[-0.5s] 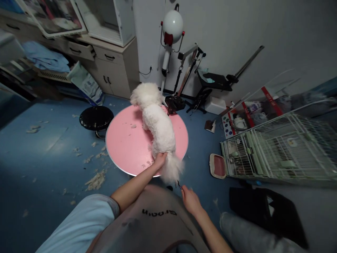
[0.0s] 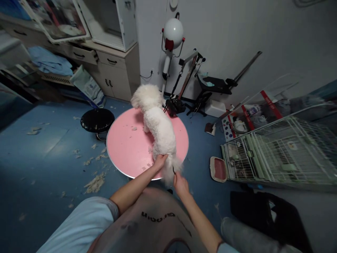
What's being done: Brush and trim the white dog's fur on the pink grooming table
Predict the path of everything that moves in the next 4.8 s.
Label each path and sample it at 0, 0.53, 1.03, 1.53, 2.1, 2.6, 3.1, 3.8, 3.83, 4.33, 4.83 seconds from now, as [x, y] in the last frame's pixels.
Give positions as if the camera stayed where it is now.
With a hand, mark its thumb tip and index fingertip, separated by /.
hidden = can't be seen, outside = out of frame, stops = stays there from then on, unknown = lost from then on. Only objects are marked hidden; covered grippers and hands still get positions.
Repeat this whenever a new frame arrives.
small dark grooming comb: [174, 170] [175, 157] [182, 166] [178, 173] [180, 174] [187, 180] [184, 170] [178, 157] [175, 158] [190, 177] [195, 194]
left hand: [168, 154]/[170, 155] [169, 154]/[170, 157] [169, 154]/[170, 156] [170, 159]/[172, 161] [172, 158]/[170, 164] [174, 160]/[174, 163] [173, 162]/[172, 165] [169, 158]/[167, 163] [169, 157]/[167, 163] [171, 160]/[166, 165] [170, 157]/[165, 162]
right hand: [175, 174]/[173, 175] [176, 165]/[175, 164] [180, 173]/[178, 170] [179, 180]/[177, 182] [182, 180]/[181, 181] [189, 184]/[187, 183] unknown

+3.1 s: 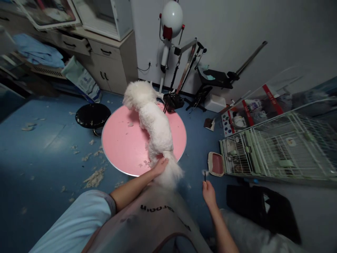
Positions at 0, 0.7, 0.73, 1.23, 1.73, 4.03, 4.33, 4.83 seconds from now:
small dark grooming comb: [180, 168] [174, 155] [171, 156] [187, 175] [191, 191] [178, 154] [174, 181] [169, 168]
left hand: [169, 160]/[169, 163] [165, 156]/[163, 161] [165, 156]/[163, 161] [167, 158]/[162, 164] [166, 155]/[161, 160] [168, 153]/[168, 158] stops

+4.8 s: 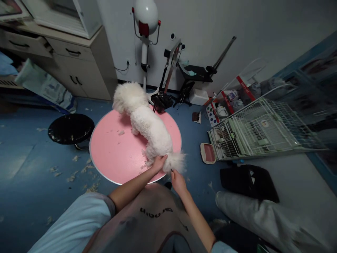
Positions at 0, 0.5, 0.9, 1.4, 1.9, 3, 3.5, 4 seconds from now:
small dark grooming comb: [172, 170] [174, 188] [174, 161] [173, 164] [180, 170] [184, 160] [178, 171] [172, 166]
right hand: [172, 172]/[170, 174] [175, 192]/[172, 193] [175, 167]/[172, 172] [173, 168]/[171, 172] [180, 177]/[178, 183] [182, 167]/[181, 173] [181, 175]/[182, 180] [178, 171]/[175, 173]

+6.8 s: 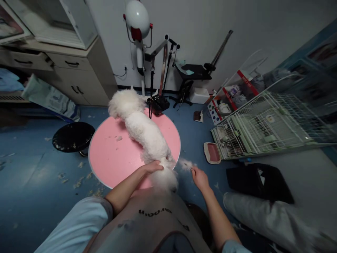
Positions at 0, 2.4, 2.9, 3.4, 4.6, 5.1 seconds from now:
small dark grooming comb: [188, 167] [199, 178] [185, 175] [182, 170] [180, 178] [180, 180]
right hand: [190, 170]/[188, 171] [193, 174]/[193, 179] [182, 183]/[181, 182] [184, 178]/[183, 176] [186, 182]/[185, 187] [184, 184]/[185, 191]

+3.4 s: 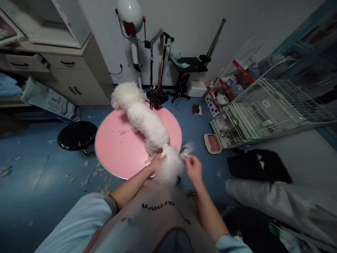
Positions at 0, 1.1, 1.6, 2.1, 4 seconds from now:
small dark grooming comb: [185, 153] [184, 161] [184, 163] [200, 169] [201, 167]
right hand: [188, 159]/[186, 159] [190, 163]/[190, 168] [188, 166]/[189, 172] [198, 169]/[203, 175] [196, 169]/[201, 175]

